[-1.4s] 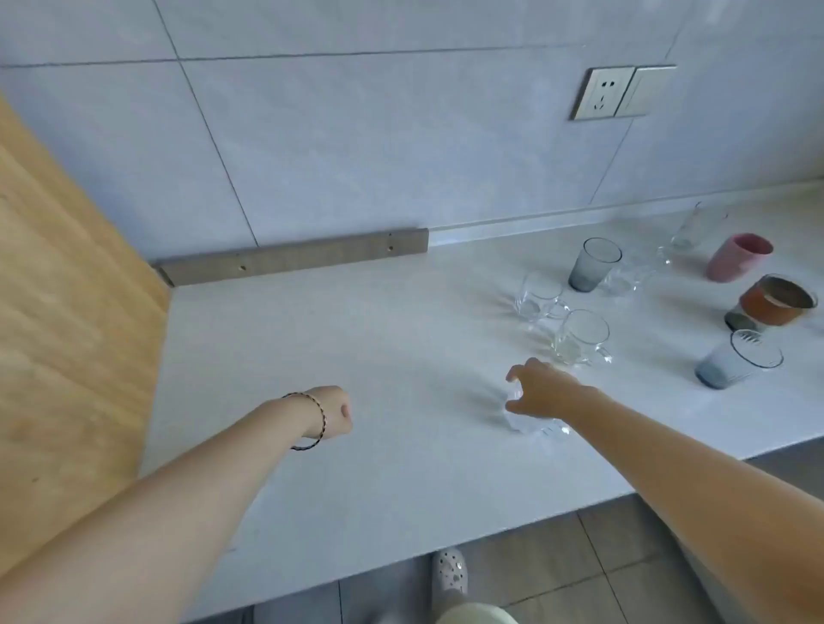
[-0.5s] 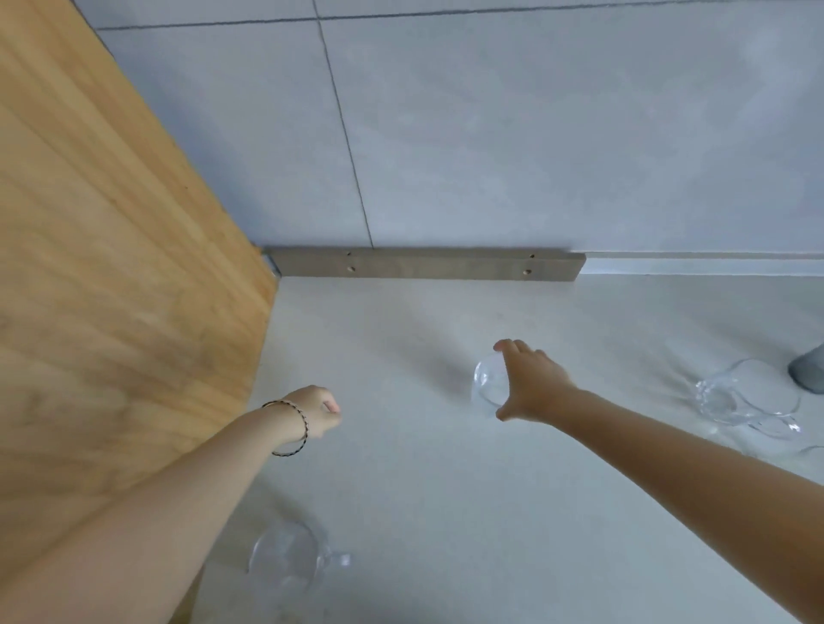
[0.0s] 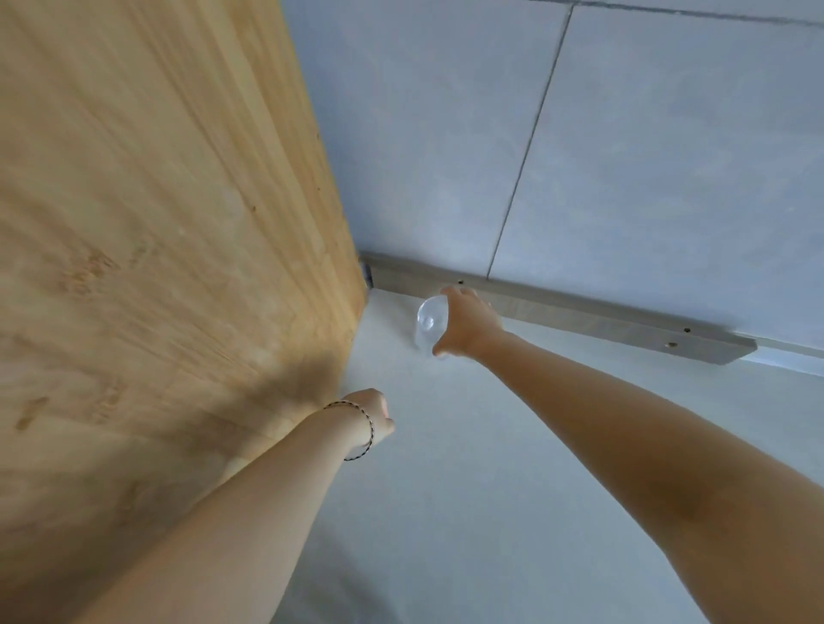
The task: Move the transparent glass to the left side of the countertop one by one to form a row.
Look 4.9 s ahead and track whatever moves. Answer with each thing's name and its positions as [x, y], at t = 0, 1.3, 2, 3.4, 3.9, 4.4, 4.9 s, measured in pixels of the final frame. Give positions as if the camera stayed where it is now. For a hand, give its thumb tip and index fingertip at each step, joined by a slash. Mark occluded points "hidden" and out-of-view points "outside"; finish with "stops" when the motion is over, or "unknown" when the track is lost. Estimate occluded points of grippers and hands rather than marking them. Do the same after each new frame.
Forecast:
clear glass mug: [435, 324] [411, 310] stops
clear glass mug: outside outside [526, 418] [504, 332] stops
yellowish clear glass mug: outside outside outside outside outside [697, 486] [591, 346]
left hand: [376, 422]/[377, 426] [360, 532]/[366, 531] [375, 495]/[382, 498] [724, 616]/[705, 591] outside [482, 536]/[500, 546] [433, 446]/[435, 450]
right hand: [439, 350]/[444, 296] outside/[379, 582] [504, 448]/[549, 403] outside outside [686, 520]/[692, 432] [575, 360]/[618, 322]

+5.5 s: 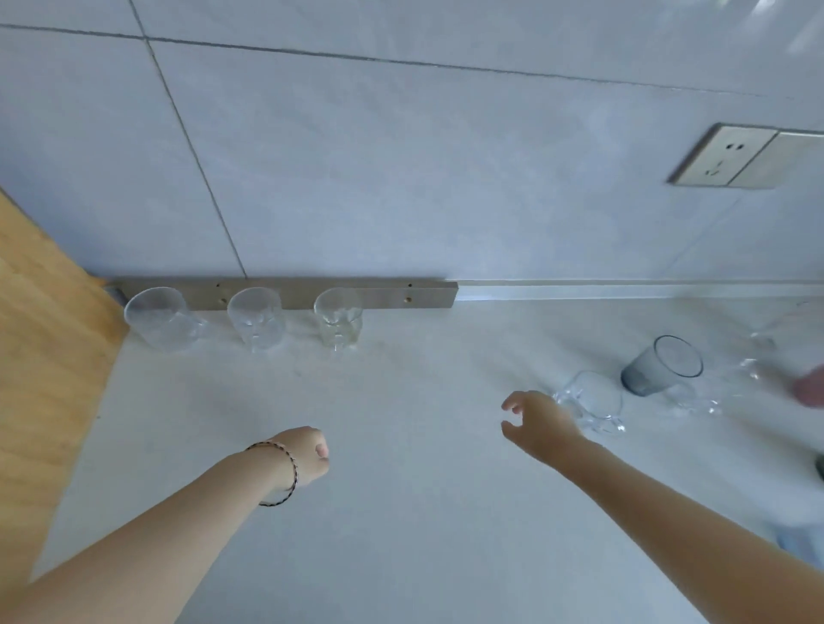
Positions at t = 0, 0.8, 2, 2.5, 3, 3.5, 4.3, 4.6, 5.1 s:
clear glass mug: [591, 400] [505, 364] [422, 319] stops
dark ribbed glass tumbler: [661, 365] [661, 365] [649, 365] [634, 364] [432, 412] [161, 384] [136, 412] stops
left hand: [319, 454]/[320, 463] [396, 467]/[392, 466] [476, 443]/[469, 441] [471, 440]/[462, 439] [277, 500]/[279, 500] [97, 510]/[111, 513] [156, 515]/[142, 517] [329, 477]/[331, 479] [565, 487]/[567, 495]
right hand: [503, 421]/[503, 406] [505, 381]/[506, 323] [662, 360]/[655, 331] [647, 379]/[647, 338] [429, 436]/[424, 369] [127, 408]/[149, 342] [215, 457]/[236, 411] [455, 473]/[458, 450] [730, 421]/[733, 403]

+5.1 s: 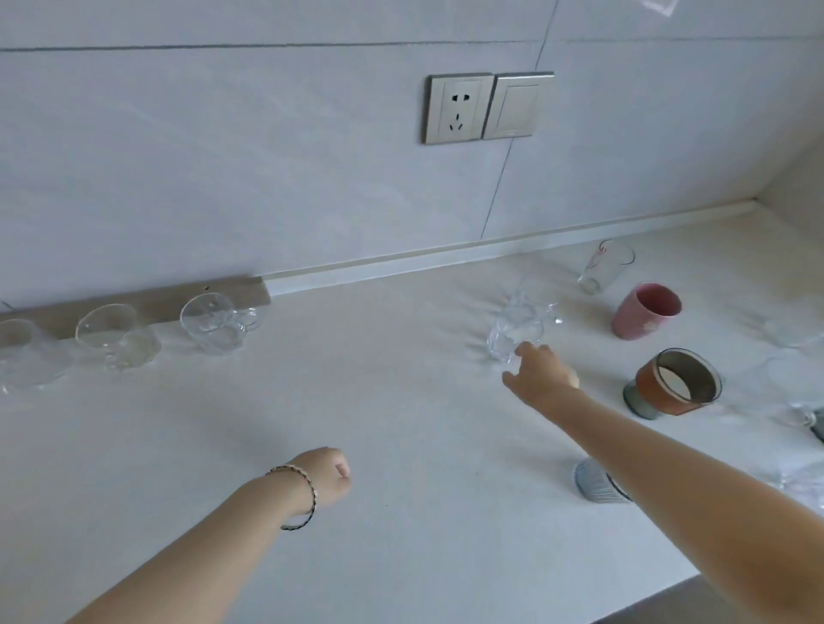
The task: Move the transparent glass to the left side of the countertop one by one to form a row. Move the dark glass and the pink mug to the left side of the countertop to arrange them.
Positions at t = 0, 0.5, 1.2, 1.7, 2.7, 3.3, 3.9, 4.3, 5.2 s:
clear faceted glass mug: [515, 333] [515, 333] [306, 296] [308, 305] stops
clear glass mug: [537, 300] [537, 300] [537, 300] [537, 300] [508, 331] [152, 468] outside outside outside
left hand: [346, 468]/[352, 474] [311, 467]/[315, 472] [204, 469]/[209, 472] [274, 440]/[277, 440] [323, 455]/[324, 458] outside outside outside [370, 499]/[375, 504]
right hand: [508, 371]/[520, 352] [499, 355]/[499, 366] [317, 315]/[313, 333] [379, 378]/[367, 378] [495, 342]/[519, 307] [118, 516]/[144, 427] outside [12, 525]/[51, 446] [604, 481]/[610, 433]

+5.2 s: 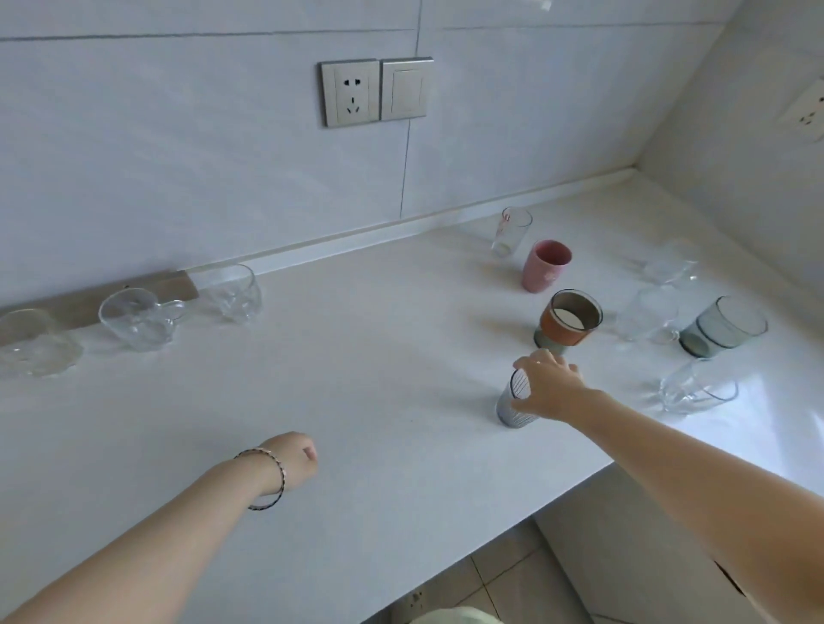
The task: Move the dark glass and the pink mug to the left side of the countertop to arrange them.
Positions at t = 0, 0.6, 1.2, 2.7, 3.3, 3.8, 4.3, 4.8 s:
blue-grey ribbed glass tumbler: [518, 398] [427, 387] [50, 445] hidden hidden [8, 425] stops
dark glass with orange sleeve: [568, 322] [568, 322] [568, 322] [568, 322] [554, 321] [435, 357] [176, 397] [123, 376]
left hand: [309, 452]/[316, 459] [248, 484]/[258, 488] outside [429, 403]/[427, 406] [426, 386]/[423, 390] [320, 441]/[326, 443] [53, 557]/[74, 554] [39, 541]/[57, 537]
right hand: [510, 402]/[515, 364] [425, 409]/[419, 352] [43, 468]/[62, 397] [543, 367]/[537, 349] [550, 324]/[572, 286] [430, 374]/[428, 314] [145, 427]/[161, 352] [80, 404]/[133, 321]

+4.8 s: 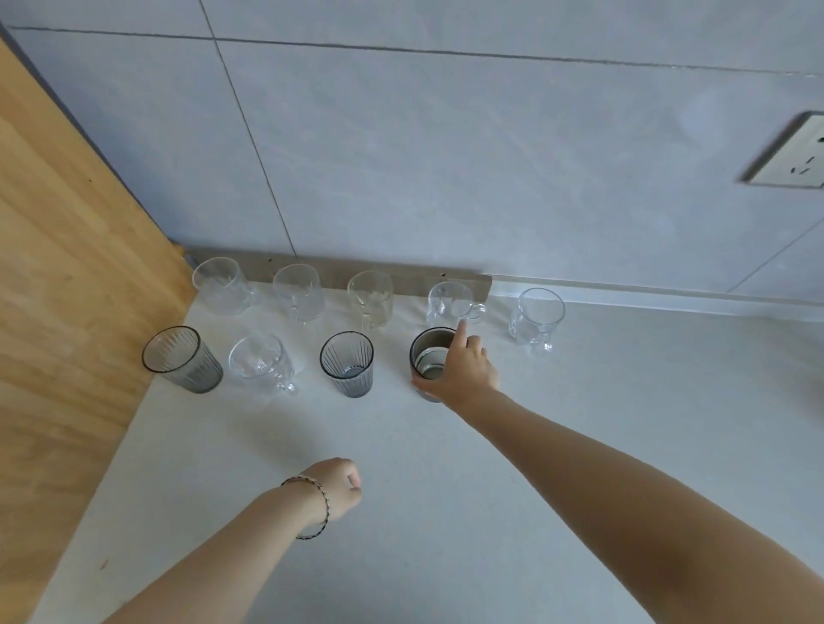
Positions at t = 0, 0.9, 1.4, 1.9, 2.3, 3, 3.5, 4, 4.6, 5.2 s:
pink mug: outside outside outside outside [616, 428] [532, 383] stops
clear glass mug: outside outside outside outside outside outside outside outside outside [763, 610]
left hand: [356, 482]/[359, 480] [789, 517]/[780, 524] [781, 497]/[785, 504] [680, 486]/[670, 489] [503, 479]/[497, 481] [454, 483]/[458, 493] [713, 530]/[704, 534] outside outside outside
right hand: [412, 379]/[465, 320] outside outside outside [620, 454]/[629, 396] [558, 432]/[576, 367] outside outside outside outside/[704, 528]

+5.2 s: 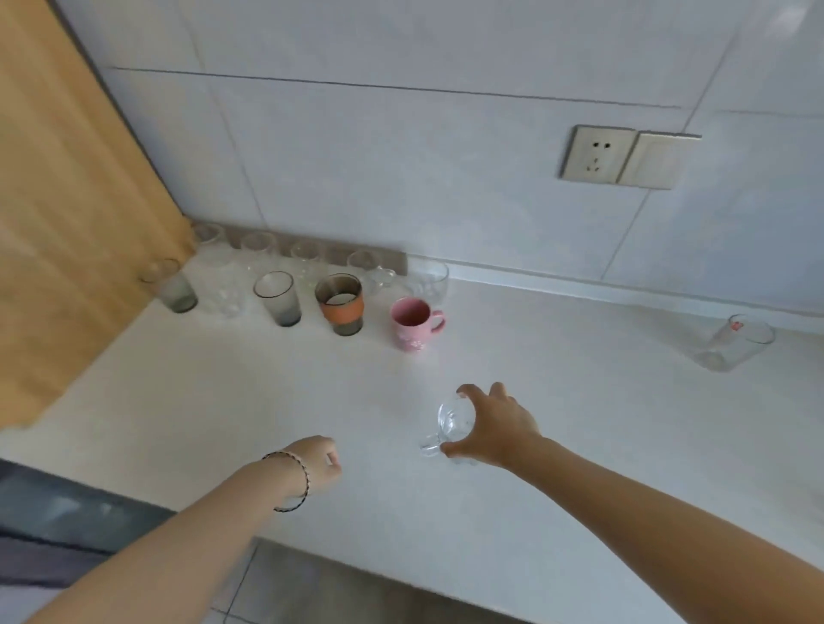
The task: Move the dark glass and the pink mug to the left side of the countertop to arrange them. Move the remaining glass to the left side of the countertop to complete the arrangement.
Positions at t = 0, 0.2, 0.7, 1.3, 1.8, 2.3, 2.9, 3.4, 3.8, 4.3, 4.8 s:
clear glass mug: [456, 422] [338, 409] [186, 365] [105, 340] [110, 348] stops
frosted clear glass mug: outside outside outside outside outside outside outside outside outside [768, 496] [434, 415]
left hand: [336, 461]/[337, 461] [211, 470]/[219, 470] [72, 427]/[75, 432] [53, 397]/[51, 401] [92, 395]/[75, 386] [292, 442]/[304, 446] [605, 531]/[608, 541] [704, 494]/[708, 501] [703, 480]/[694, 479] [621, 469]/[607, 465] [293, 468]/[297, 465]
right hand: [439, 447]/[454, 389] [309, 435]/[340, 379] [152, 385]/[188, 337] [70, 349]/[117, 319] [149, 376]/[183, 377] [396, 496]/[417, 498] outside outside outside [770, 518]/[781, 462] [416, 445]/[430, 381]

